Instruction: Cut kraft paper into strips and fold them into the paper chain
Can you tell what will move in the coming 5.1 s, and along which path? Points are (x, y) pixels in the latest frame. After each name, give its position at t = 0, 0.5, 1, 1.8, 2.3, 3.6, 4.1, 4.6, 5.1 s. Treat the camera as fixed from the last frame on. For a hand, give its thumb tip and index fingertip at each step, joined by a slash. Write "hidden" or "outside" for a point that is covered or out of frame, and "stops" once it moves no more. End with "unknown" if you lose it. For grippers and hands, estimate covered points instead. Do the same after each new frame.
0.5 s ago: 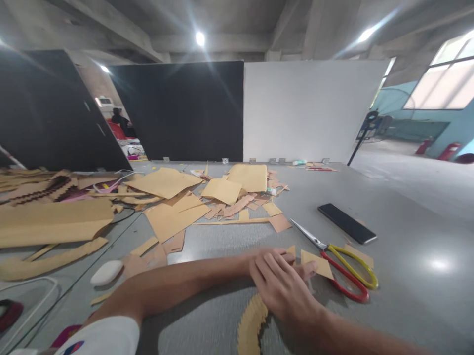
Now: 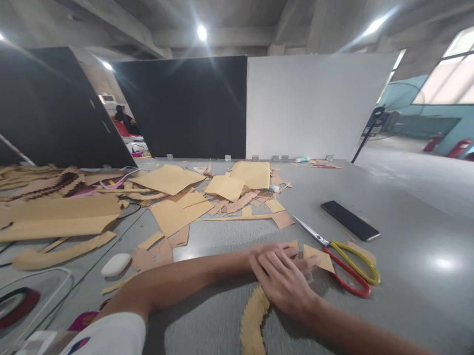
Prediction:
small kraft paper square: (318, 259) (315, 240) (312, 225) (294, 220) (290, 221) (282, 227) (282, 229) (283, 234) (284, 237)
right hand: (262, 271)/(251, 254) (267, 283)/(254, 267) (270, 298)/(260, 289) (301, 235)/(298, 220) (292, 226)/(294, 222) (288, 226)/(285, 228) (287, 227)/(287, 227) (283, 230)/(282, 235) (286, 229)/(281, 237)

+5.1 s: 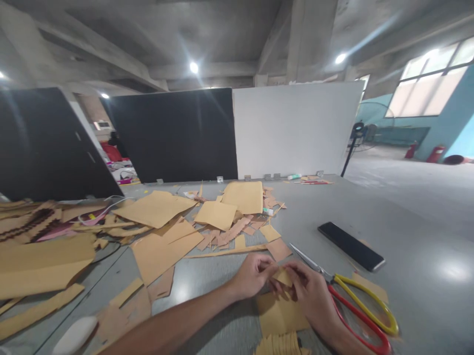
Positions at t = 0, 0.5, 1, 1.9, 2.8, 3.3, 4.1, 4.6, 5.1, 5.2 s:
small kraft paper square: (282, 276) (281, 273) (278, 267) (281, 265) (284, 267) (279, 267) (282, 267) (282, 275) (282, 264) (283, 267)
left hand: (282, 267)/(281, 277) (279, 263)/(280, 275) (278, 259)/(278, 269) (278, 259)/(278, 261) (282, 265)/(277, 273) (273, 255)/(279, 263) (283, 265)/(283, 268) (286, 272)/(284, 279) (278, 259)/(276, 265) (281, 263)/(279, 268)
right hand: (284, 266)/(279, 275) (288, 266)/(278, 270) (283, 263)/(276, 265) (290, 270)/(288, 266) (288, 271)/(285, 271) (292, 268)/(285, 269) (287, 267)/(288, 263) (284, 271)/(285, 280) (292, 255)/(289, 262) (287, 260)/(286, 269)

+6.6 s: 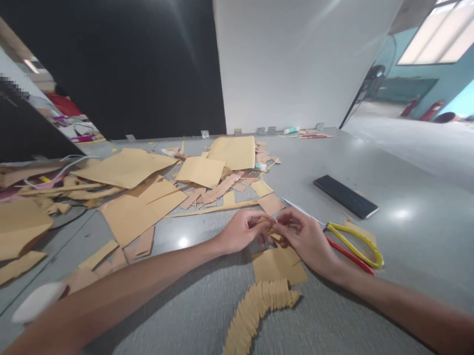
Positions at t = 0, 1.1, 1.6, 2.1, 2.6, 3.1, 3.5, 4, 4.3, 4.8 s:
left hand: (277, 224)/(281, 227) (277, 223)/(280, 223) (278, 225)/(278, 224) (278, 224)/(278, 224) (275, 221)/(276, 225) (275, 221)/(275, 227) (272, 214)/(275, 226) (272, 213)/(272, 223) (275, 220)/(275, 222) (277, 222)/(275, 222)
right hand: (272, 225)/(277, 225) (275, 223)/(277, 220) (274, 223)/(274, 223) (278, 221)/(277, 223) (277, 222)/(276, 222) (283, 221)/(276, 218) (283, 230)/(270, 221) (281, 223)/(274, 220) (280, 224)/(272, 225) (279, 227)/(270, 227)

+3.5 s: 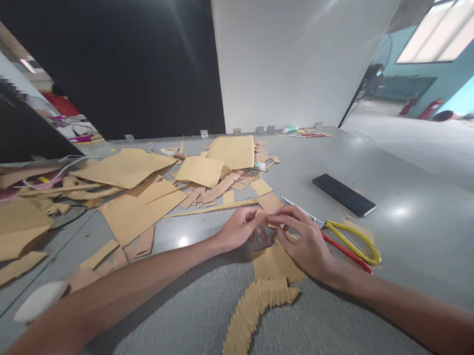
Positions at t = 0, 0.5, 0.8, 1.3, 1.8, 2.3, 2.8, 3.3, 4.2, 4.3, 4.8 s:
small kraft paper square: (271, 220) (269, 218) (263, 218) (261, 217) (268, 221) (265, 222) (267, 224) (264, 222) (271, 223) stops
left hand: (271, 213)/(274, 224) (271, 211)/(270, 222) (274, 218)/(274, 220) (276, 221)/(273, 221) (272, 216)/(280, 224) (279, 227)/(280, 228) (279, 231)/(279, 233) (276, 224)/(274, 221) (272, 217)/(266, 207) (274, 219)/(271, 214) (272, 215)/(269, 224)
right hand: (281, 228)/(269, 220) (280, 221)/(273, 219) (278, 223)/(271, 223) (277, 225)/(269, 226) (278, 224)/(276, 229) (277, 223)/(275, 228) (277, 222)/(276, 225) (272, 223)/(274, 229) (280, 218)/(277, 216) (282, 217)/(277, 211) (279, 220)/(276, 220)

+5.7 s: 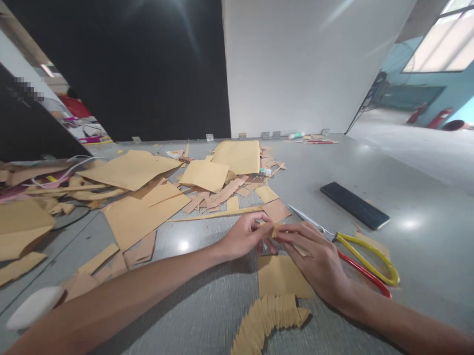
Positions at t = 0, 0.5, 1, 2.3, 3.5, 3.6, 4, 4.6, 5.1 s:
left hand: (280, 225)/(277, 232) (280, 227)/(275, 232) (283, 232)/(275, 233) (286, 235)/(286, 246) (288, 245)/(287, 228) (289, 246)/(287, 229) (284, 240)/(276, 222) (279, 223)/(280, 219) (285, 234)/(286, 235)
right hand: (286, 241)/(274, 241) (284, 243)/(270, 240) (281, 235)/(292, 255) (286, 233)/(284, 239) (293, 237)/(280, 237) (293, 236)/(280, 235) (291, 236)/(280, 231) (284, 232)/(281, 228) (285, 234)/(282, 233)

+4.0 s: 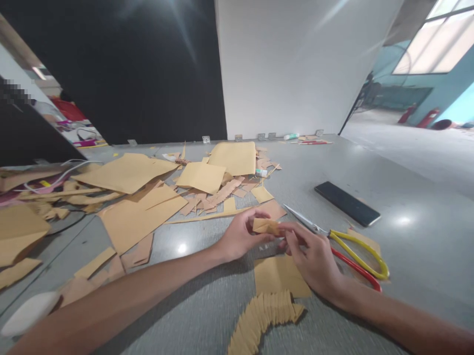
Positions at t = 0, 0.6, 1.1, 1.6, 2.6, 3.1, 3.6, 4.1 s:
small kraft paper square: (266, 227) (267, 224) (269, 227) (270, 229) stops
left hand: (278, 239)/(271, 221) (274, 222)/(276, 219) (279, 233)/(281, 234) (277, 230)/(278, 240) (276, 225)/(282, 230) (278, 230)/(283, 243) (275, 224)/(276, 245) (275, 225)/(276, 241)
right hand: (286, 235)/(276, 231) (279, 232)/(276, 227) (280, 233)/(278, 233) (279, 237)/(273, 239) (283, 234)/(280, 236) (283, 234)/(281, 237) (283, 247)/(267, 237) (280, 237)/(275, 234)

